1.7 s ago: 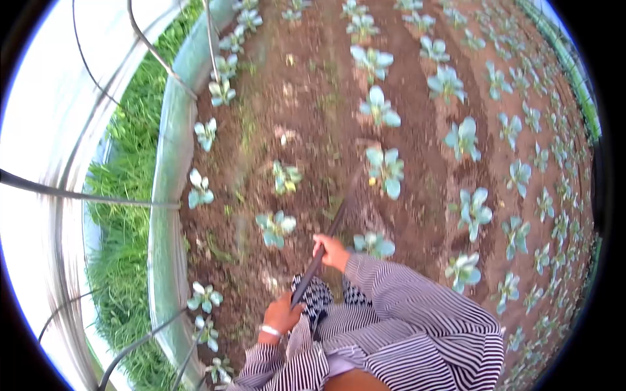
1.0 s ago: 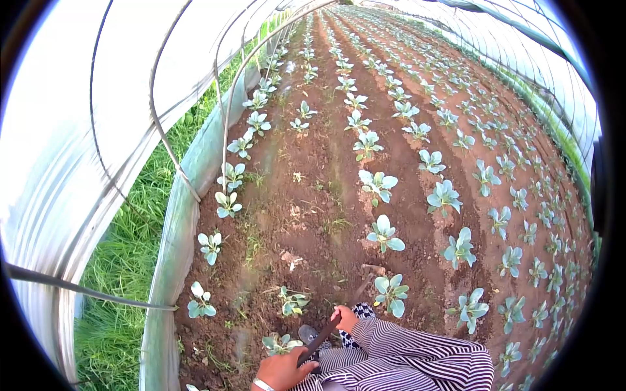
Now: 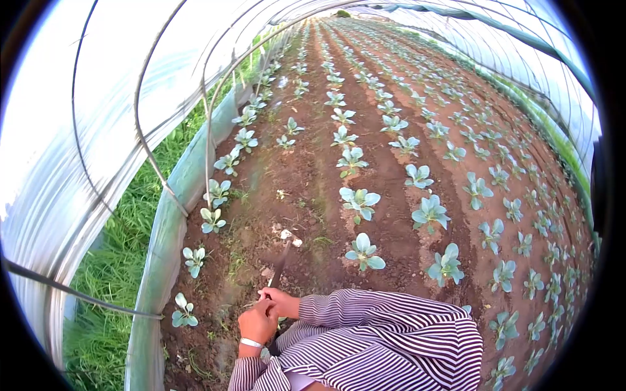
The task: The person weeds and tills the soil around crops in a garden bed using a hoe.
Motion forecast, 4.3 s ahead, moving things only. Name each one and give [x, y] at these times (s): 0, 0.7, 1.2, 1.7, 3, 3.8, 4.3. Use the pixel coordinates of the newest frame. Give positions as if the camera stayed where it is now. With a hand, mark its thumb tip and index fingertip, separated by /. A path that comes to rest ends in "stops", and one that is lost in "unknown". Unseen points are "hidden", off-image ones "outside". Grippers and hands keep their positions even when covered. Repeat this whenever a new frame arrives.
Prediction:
long-handled hoe: [274, 278] [267, 277] [266, 273] [258, 267] [250, 166] [277, 251] [253, 272]
left hand: [273, 312]/[273, 307] [259, 304]/[265, 301] [255, 299]/[262, 299] [230, 279]/[236, 280] [251, 170]/[254, 177] [272, 256]/[265, 264] [342, 258]/[342, 265]
right hand: [259, 291]/[263, 297] [328, 306]/[329, 311] [356, 327]/[355, 330] [352, 355]/[354, 352] [306, 217]/[310, 223] [274, 253]/[275, 247] [262, 284]/[267, 280]

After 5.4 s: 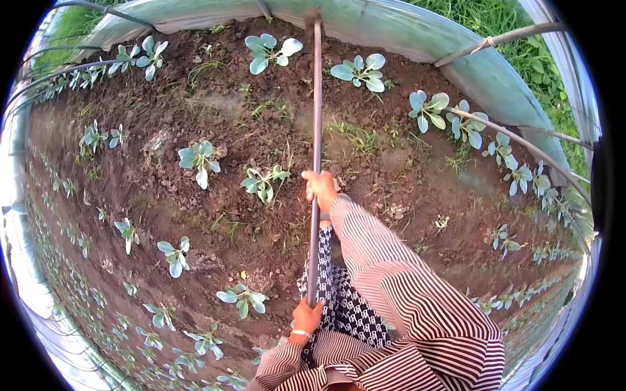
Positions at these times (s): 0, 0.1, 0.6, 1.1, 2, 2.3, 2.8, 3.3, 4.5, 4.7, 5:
long-handled hoe: [317, 161] [320, 176] [314, 166] [323, 176] [368, 184] [362, 200] [362, 203] [369, 194] [414, 187] [406, 203] [412, 206]
left hand: [325, 308]/[316, 309] [323, 317]/[314, 317] [314, 306]/[305, 306] [287, 339]/[279, 340] [314, 321]/[301, 322] [287, 342]/[276, 344] [298, 341]/[284, 341] [316, 331]/[299, 329] [324, 287]/[312, 284] [326, 310]/[313, 306] [325, 308]/[313, 305]
right hand: [307, 180]/[313, 186] [306, 189]/[312, 194] [301, 179]/[304, 184] [302, 220]/[307, 225] [346, 199]/[345, 203] [338, 224]/[344, 233] [339, 220]/[344, 227] [347, 204]/[346, 210] [391, 196]/[392, 201] [384, 213]/[385, 218] [392, 216]/[393, 221]

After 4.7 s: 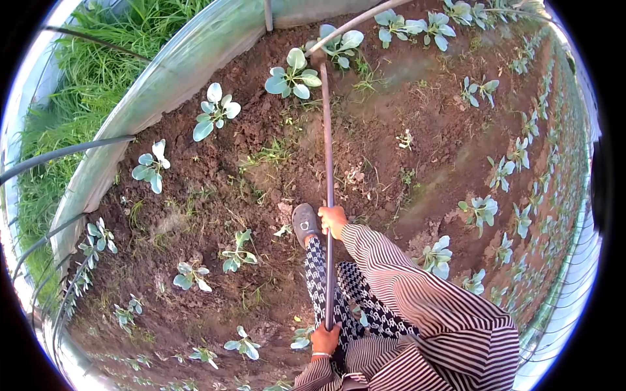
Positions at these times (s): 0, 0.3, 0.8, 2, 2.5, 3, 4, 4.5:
long-handled hoe: [330, 184] [335, 183] [338, 184] [407, 153] [456, 171] [506, 154] [516, 165] [486, 119]
left hand: [338, 324]/[328, 326] [337, 322]/[328, 325] [353, 317]/[344, 320] [275, 332]/[260, 333] [425, 286]/[413, 281] [556, 242]/[558, 239] [568, 266]/[564, 277] [543, 228]/[541, 236]
right hand: [318, 212]/[322, 215] [322, 211]/[328, 214] [328, 206]/[332, 209] [402, 182]/[406, 199] [452, 179]/[448, 189] [505, 157]/[504, 162] [507, 182]/[509, 184] [504, 126]/[507, 128]

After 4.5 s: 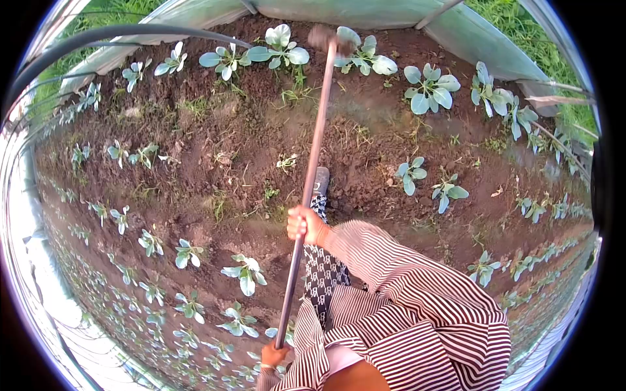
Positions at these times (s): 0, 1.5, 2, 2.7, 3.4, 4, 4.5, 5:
long-handled hoe: [308, 191] [313, 150] [322, 157] [314, 147] [329, 145] [355, 164] [362, 148] [369, 135]
left hand: [290, 348]/[284, 349] [304, 285]/[295, 292] [298, 295]/[290, 300] [297, 284]/[291, 288] [291, 289]/[283, 294] [295, 284]/[284, 286] [308, 268]/[296, 267] [311, 250]/[298, 250]
right hand: [293, 209]/[304, 217] [299, 162]/[303, 166] [301, 182]/[304, 186] [295, 172]/[298, 177] [308, 177]/[315, 183] [338, 172]/[342, 178] [346, 156]/[346, 161] [354, 141]/[355, 146]

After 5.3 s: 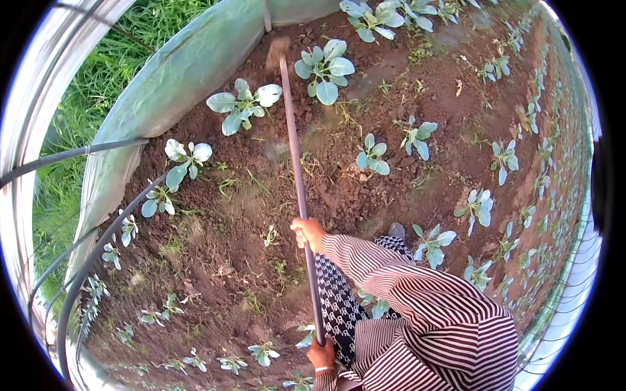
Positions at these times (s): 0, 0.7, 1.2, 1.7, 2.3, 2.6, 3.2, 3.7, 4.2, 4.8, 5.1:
long-handled hoe: [300, 194] [371, 156] [368, 146] [364, 155] [491, 176] [530, 158] [522, 117] [514, 130] [483, 70] [474, 76] [474, 82]
left hand: [330, 335]/[323, 342] [386, 275]/[374, 278] [392, 259]/[381, 264] [327, 318]/[316, 320] [491, 258]/[487, 256] [554, 214]/[552, 211] [579, 185]/[571, 180] [572, 215]/[565, 213] [525, 172]/[519, 180] [513, 162]/[511, 170] [522, 156]/[519, 166]
right hand: [293, 223]/[300, 226] [362, 178]/[367, 182] [360, 167]/[362, 172] [348, 199]/[357, 203] [474, 173]/[474, 179] [508, 144]/[512, 150] [501, 110]/[503, 114] [487, 128]/[490, 130] [489, 80]/[490, 81] [479, 89]/[480, 90] [474, 95]/[476, 96]

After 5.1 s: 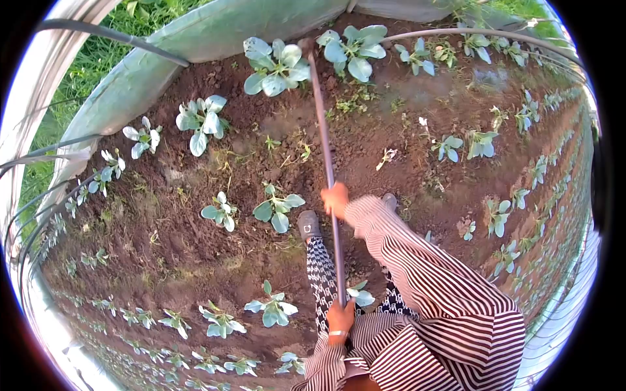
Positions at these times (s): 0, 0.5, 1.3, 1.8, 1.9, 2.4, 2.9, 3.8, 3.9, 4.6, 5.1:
long-handled hoe: [330, 176] [336, 167] [392, 128] [421, 143] [417, 132] [396, 170] [427, 109] [407, 147] [404, 152] [430, 158] [454, 134]
left hand: [352, 300]/[342, 305] [354, 285]/[344, 290] [386, 267]/[373, 271] [436, 278]/[422, 279] [432, 263]/[421, 263] [382, 317]/[370, 314] [398, 226]/[391, 223] [399, 277]/[390, 274] [389, 287]/[380, 284] [369, 283]/[358, 281] [449, 236]/[439, 233]
right hand: [324, 193]/[327, 195] [326, 177]/[328, 181] [382, 144]/[386, 144] [413, 156]/[418, 159] [408, 144]/[412, 148] [385, 193]/[389, 196] [413, 116]/[416, 119] [391, 160]/[395, 164] [390, 169]/[395, 171] [415, 174]/[419, 181] [440, 140]/[441, 143]

